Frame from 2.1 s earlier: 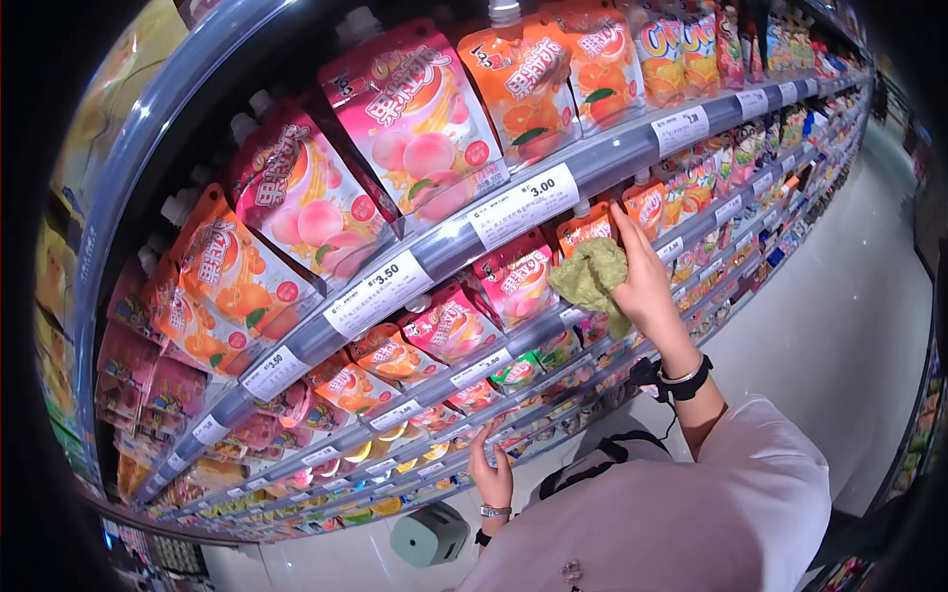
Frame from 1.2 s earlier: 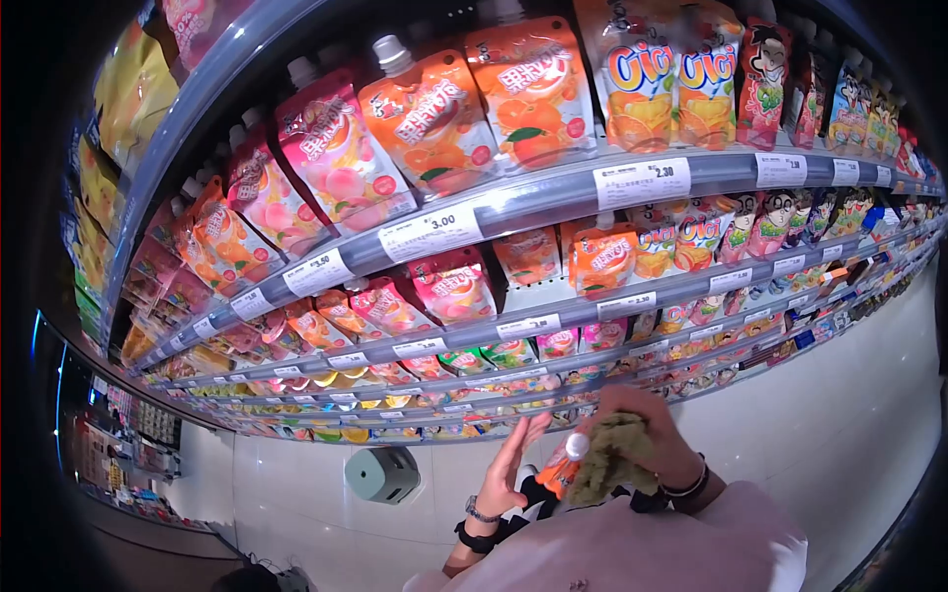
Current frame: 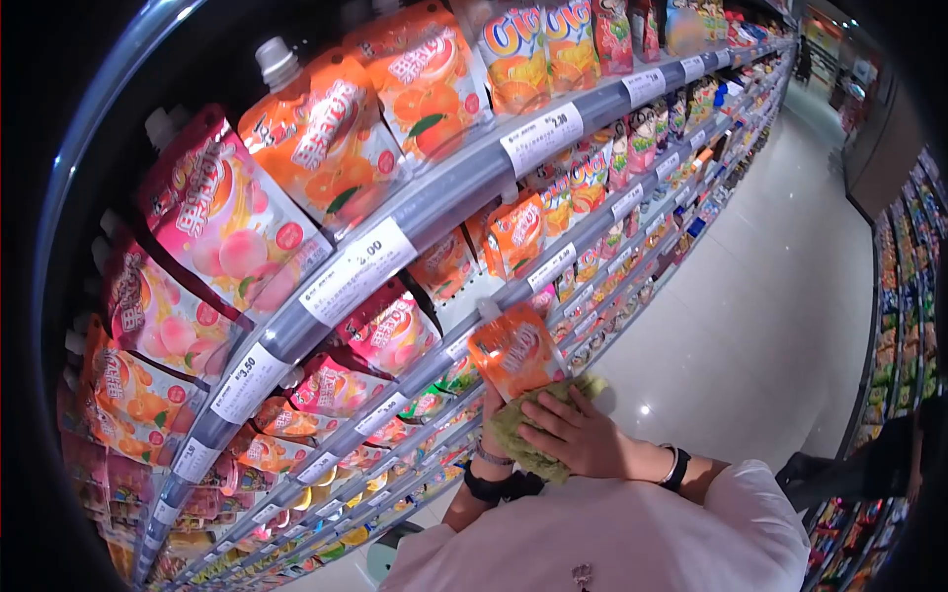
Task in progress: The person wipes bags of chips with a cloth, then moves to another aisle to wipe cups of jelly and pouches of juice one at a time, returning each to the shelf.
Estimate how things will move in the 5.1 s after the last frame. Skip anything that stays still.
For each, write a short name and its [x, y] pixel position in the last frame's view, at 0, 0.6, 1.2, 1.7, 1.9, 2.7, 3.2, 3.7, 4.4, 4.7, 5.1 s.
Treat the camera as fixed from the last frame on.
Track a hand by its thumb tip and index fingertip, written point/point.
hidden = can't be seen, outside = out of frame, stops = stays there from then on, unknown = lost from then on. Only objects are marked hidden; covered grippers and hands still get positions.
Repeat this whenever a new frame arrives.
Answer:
green cloth: [536, 429] [618, 413] [604, 440] [509, 460] [476, 456] [539, 504] [523, 457] [555, 377] [493, 254] [485, 257] [480, 261]
orange juice pouch: [515, 354] [500, 443] [561, 434] [486, 416] [485, 423] [481, 453] [504, 416] [490, 382] [439, 293] [436, 297] [456, 281]
left hand: [477, 373]/[532, 361] [447, 444]/[528, 417] [505, 444]/[492, 407] [511, 456]/[495, 412] [503, 450]/[489, 401] [504, 465]/[449, 418] [511, 425]/[473, 391] [536, 431]/[480, 391] [514, 405]/[498, 363] [508, 371]/[475, 316] [495, 356]/[462, 300]
right hand: [549, 458]/[517, 431] [645, 438]/[662, 390] [561, 443]/[585, 406] [502, 507]/[504, 457] [495, 505]/[455, 464] [532, 492]/[534, 460] [531, 443]/[530, 422] [530, 388]/[513, 376] [469, 288]/[449, 279] [464, 283]/[444, 273] [487, 262]/[461, 233]

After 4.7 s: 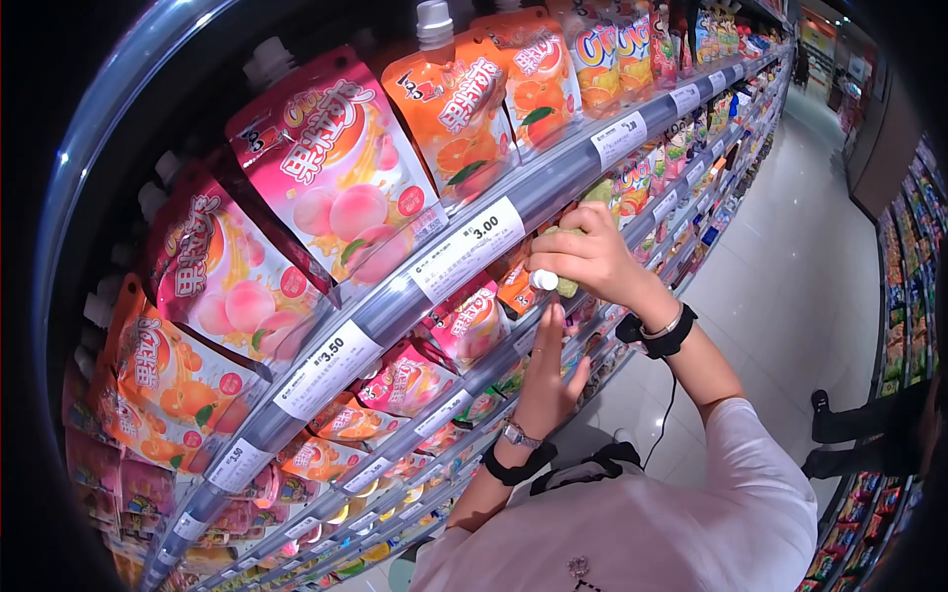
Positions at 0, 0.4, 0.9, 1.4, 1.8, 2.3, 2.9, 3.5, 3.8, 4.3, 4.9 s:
green cloth: [575, 244] [565, 250] [630, 244] [630, 244] [724, 359] [698, 330] [711, 393] [730, 376] [746, 365] [680, 316] [777, 374]
orange juice pouch: [518, 286] [530, 273] stops
orange juice pouch: [585, 228] [585, 228] [585, 228] [601, 228] [674, 370] [660, 378] [626, 352] [682, 336] [678, 337] [657, 365] [521, 522]
left hand: [580, 359]/[555, 304] [568, 345]/[541, 289] [577, 350]/[558, 298] [612, 353]/[592, 304] [694, 416]/[664, 329] [634, 362]/[655, 340] [613, 355]/[623, 336] [692, 342]/[658, 325] [683, 345]/[671, 324] [642, 355]/[664, 329] [504, 538]/[496, 502]
right hand: [554, 269]/[535, 259] [568, 252]/[549, 223] [621, 211]/[615, 169] [627, 221]/[632, 199] [694, 341]/[700, 305] [694, 368]/[709, 307] [703, 406]/[693, 388] [710, 365]/[710, 318] [735, 353]/[725, 314] [696, 374]/[676, 361] [795, 342]/[787, 350]

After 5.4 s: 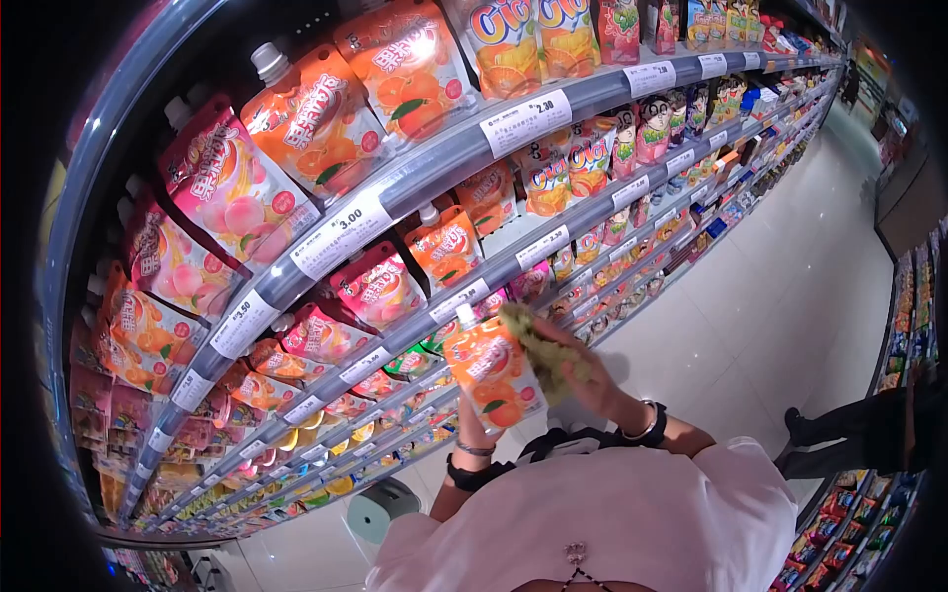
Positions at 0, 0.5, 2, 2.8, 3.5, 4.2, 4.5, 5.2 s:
green cloth: [542, 352] [590, 394] [505, 230] [567, 194] [584, 195] [608, 336] [566, 311] [627, 374]
orange juice pouch: [492, 371] [495, 358] hidden [500, 212] stops
yellow Cici jelly pouch: [545, 178] [545, 178] hidden hidden [570, 167] [566, 354] [559, 361] [543, 348]
left hand: [468, 369]/[495, 349] [495, 379]/[490, 354] [475, 355]/[470, 336] [488, 373]/[481, 350] [491, 382]/[483, 358] [556, 359]/[576, 338] [531, 334]/[564, 322] [509, 333]/[551, 320]
right hand: [558, 364]/[535, 320] [596, 401]/[583, 386] [503, 194]/[502, 177] [570, 161]/[570, 120] [603, 170]/[609, 158] [620, 300]/[620, 275] [568, 351]/[593, 282] [627, 388]/[611, 370]

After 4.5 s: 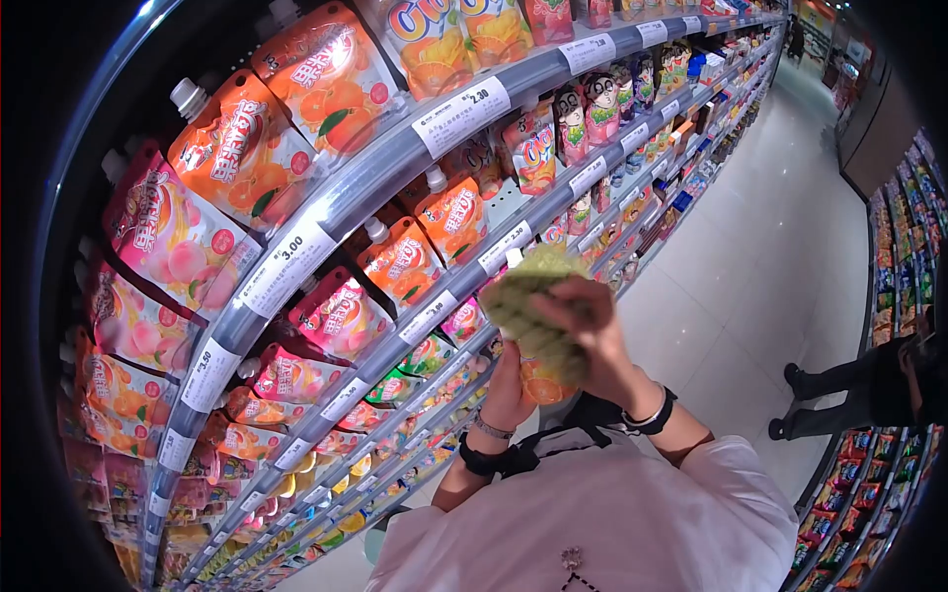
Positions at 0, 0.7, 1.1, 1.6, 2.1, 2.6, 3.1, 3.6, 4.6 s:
green cloth: [536, 308] [615, 364] [580, 375] [535, 336] [569, 383] [592, 370] [585, 212] [539, 161] [517, 179]
yellow Cici jelly pouch: [542, 363] [523, 351] [538, 350] [538, 389] [504, 355] [554, 350] [562, 186] [511, 159] [490, 192]
left hand: [506, 339]/[539, 320] [483, 342]/[525, 321] [510, 341]/[503, 316] [506, 355]/[533, 337] [471, 357]/[517, 325] [576, 372]/[539, 345] [541, 336]/[527, 311] [512, 330]/[500, 293] [525, 353]/[521, 326]
right hand: [546, 350]/[560, 273] [618, 378]/[598, 362] [567, 391]/[565, 344] [521, 393]/[498, 342] [589, 378]/[575, 374] [585, 353]/[586, 330] [604, 179]/[602, 168] [535, 135]/[528, 126] [509, 146]/[500, 134]

